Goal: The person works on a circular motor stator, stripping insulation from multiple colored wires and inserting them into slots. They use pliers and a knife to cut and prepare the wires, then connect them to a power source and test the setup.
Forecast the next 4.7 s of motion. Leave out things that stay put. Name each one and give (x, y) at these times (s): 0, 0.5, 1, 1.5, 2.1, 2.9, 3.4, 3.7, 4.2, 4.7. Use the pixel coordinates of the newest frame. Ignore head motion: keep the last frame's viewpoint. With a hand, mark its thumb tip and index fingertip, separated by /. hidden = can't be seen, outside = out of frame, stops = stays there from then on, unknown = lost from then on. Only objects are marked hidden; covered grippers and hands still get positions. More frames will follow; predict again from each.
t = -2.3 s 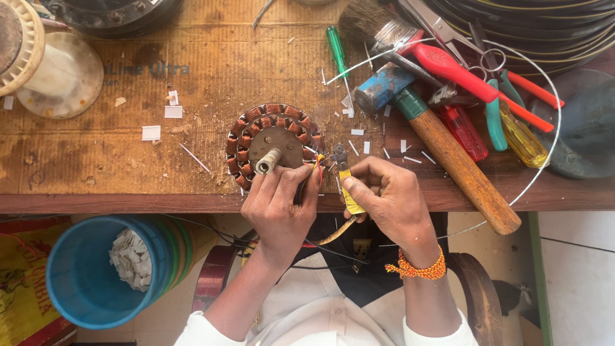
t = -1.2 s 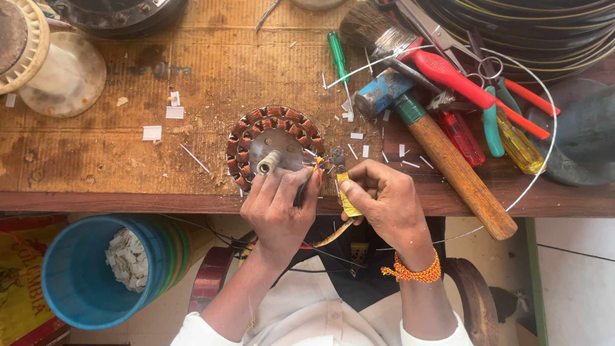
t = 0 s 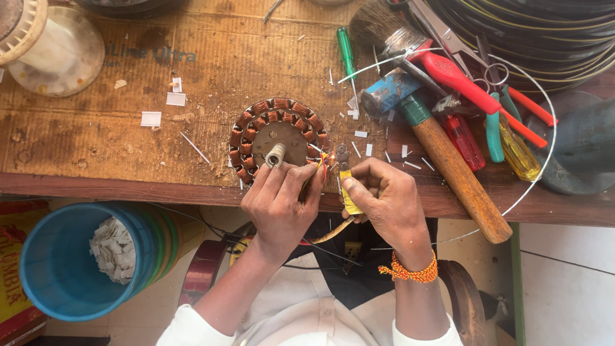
yellow-handled wire stripper: (348, 188) (348, 188) (348, 189) (351, 188) (359, 168) (323, 181) stops
right hand: (346, 182)/(347, 183) (346, 181)/(347, 184) (346, 182)/(347, 184) (348, 181)/(349, 182) (353, 157)/(369, 149) (351, 161)/(353, 145) (334, 159)/(340, 150) (340, 156)/(348, 148) (363, 133)/(362, 131) (328, 149)/(324, 132)

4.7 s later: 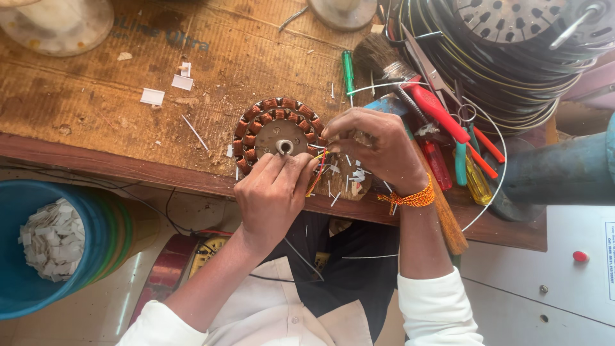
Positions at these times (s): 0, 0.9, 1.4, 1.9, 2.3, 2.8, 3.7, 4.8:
yellow-handled wire stripper: (318, 177) (318, 177) (318, 177) (318, 177) (318, 177) (318, 177) (385, 188) (345, 181)
right hand: (331, 148)/(331, 133) (348, 138)/(348, 124) (335, 146)/(339, 134) (343, 132)/(345, 136) (378, 110)/(370, 116) (336, 204)/(328, 187) (388, 184)/(382, 169) (345, 176)/(345, 168)

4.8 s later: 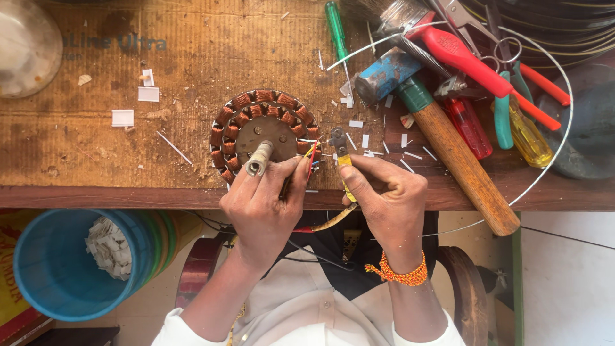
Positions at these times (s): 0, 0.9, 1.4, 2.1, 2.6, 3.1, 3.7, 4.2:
yellow-handled wire stripper: (346, 176) (345, 175) (342, 175) (343, 175) (343, 175) (361, 165) (318, 163) (318, 163)
left hand: (305, 162)/(295, 160) (304, 162)/(293, 162) (304, 162)/(293, 162) (303, 162)/(291, 164) (303, 163)/(291, 165) (301, 163)/(293, 162) (298, 163)/(291, 158) (292, 160)/(285, 155)
right hand: (345, 170)/(346, 157) (344, 168)/(343, 158) (342, 168)/(341, 159) (342, 168)/(341, 160) (342, 169)/(341, 161) (360, 158)/(360, 148) (358, 135)/(359, 135) (362, 136)/(363, 136)

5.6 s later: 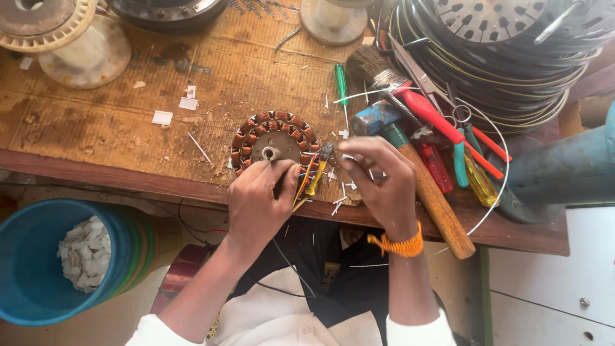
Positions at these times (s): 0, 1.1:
right hand: (344, 160)/(344, 147) (350, 131)/(350, 127)

